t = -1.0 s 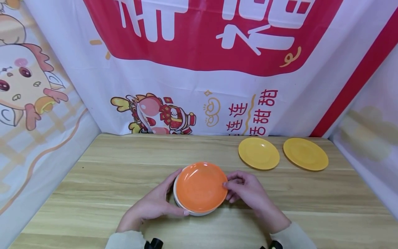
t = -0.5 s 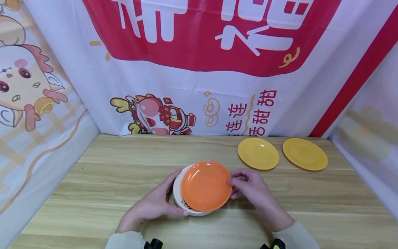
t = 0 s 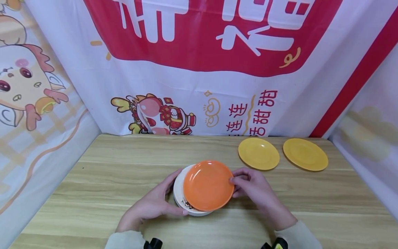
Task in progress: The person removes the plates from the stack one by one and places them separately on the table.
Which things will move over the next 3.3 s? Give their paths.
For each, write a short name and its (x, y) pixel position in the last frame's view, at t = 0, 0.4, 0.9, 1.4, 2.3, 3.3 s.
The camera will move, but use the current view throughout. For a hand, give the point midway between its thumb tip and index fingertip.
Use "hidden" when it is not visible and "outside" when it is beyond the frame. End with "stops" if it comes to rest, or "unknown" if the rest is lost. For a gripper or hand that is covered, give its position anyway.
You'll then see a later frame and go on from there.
orange plate: (209, 185) (210, 184) (213, 181) (221, 176) (270, 168) (303, 187)
right hand: (226, 176) (228, 175) (231, 172) (238, 169) (288, 170) (325, 190)

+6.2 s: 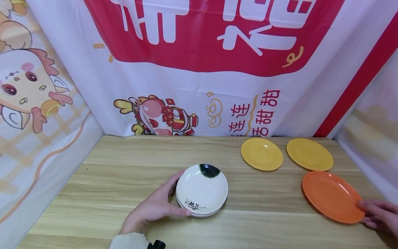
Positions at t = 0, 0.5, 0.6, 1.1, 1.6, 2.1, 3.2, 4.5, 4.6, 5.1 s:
cream plate with dark green patch and floral print: (201, 189) (201, 189) (201, 189) (201, 189) (201, 189) (201, 189) (202, 189) (210, 182) (211, 180) (218, 171)

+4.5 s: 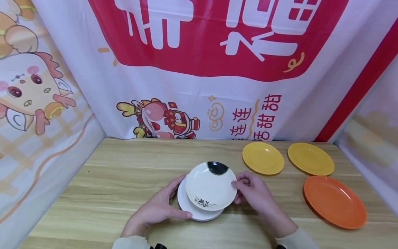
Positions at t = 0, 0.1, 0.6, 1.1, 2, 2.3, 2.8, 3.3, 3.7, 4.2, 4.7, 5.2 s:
cream plate with dark green patch and floral print: (211, 186) (212, 184) (220, 174) (233, 179) (261, 196) (266, 199) (270, 201) stops
white plate: (190, 203) (190, 203) (190, 203) (190, 203) (190, 203) (190, 203) (202, 197) (205, 196) (206, 194) (208, 194) stops
left hand: (187, 191) (187, 191) (188, 191) (187, 191) (187, 191) (186, 191) (187, 194) (189, 194) (190, 194) (193, 193) (195, 194) (196, 194)
right hand: (229, 180) (231, 178) (239, 172) (251, 177) (279, 197) (284, 200) (288, 204) (290, 206) (290, 205) (287, 196) (254, 184) (231, 179)

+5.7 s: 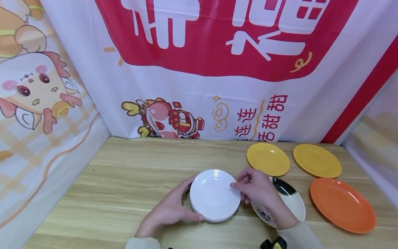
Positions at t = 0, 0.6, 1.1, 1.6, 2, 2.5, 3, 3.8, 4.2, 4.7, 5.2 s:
white plate: (215, 194) (215, 194) (215, 194) (216, 194) (217, 194) (219, 193) (222, 184) (221, 161) (220, 154) stops
right hand: (231, 182) (233, 184) (232, 187) (232, 186) (233, 186) (235, 182) (238, 174) (236, 159) (235, 156) (234, 157) (234, 159)

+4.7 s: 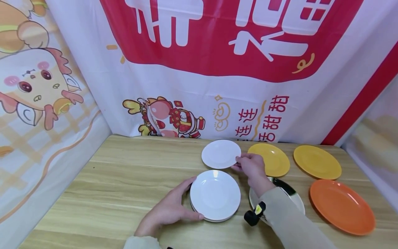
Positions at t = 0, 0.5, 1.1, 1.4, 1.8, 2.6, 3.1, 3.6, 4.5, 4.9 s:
right hand: (234, 157) (234, 159) (236, 161) (237, 161) (236, 154) (226, 187) (224, 194) stops

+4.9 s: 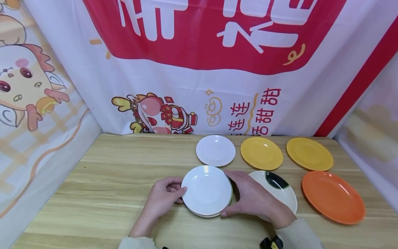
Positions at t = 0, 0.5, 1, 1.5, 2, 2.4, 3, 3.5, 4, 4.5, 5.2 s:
white plate: (206, 190) (197, 185) (176, 162) (167, 150) (171, 147) stops
left hand: (182, 185) (174, 177) (154, 165) (147, 155) (151, 153) (151, 155) (151, 155) (151, 156) (145, 151) (164, 160) (183, 179)

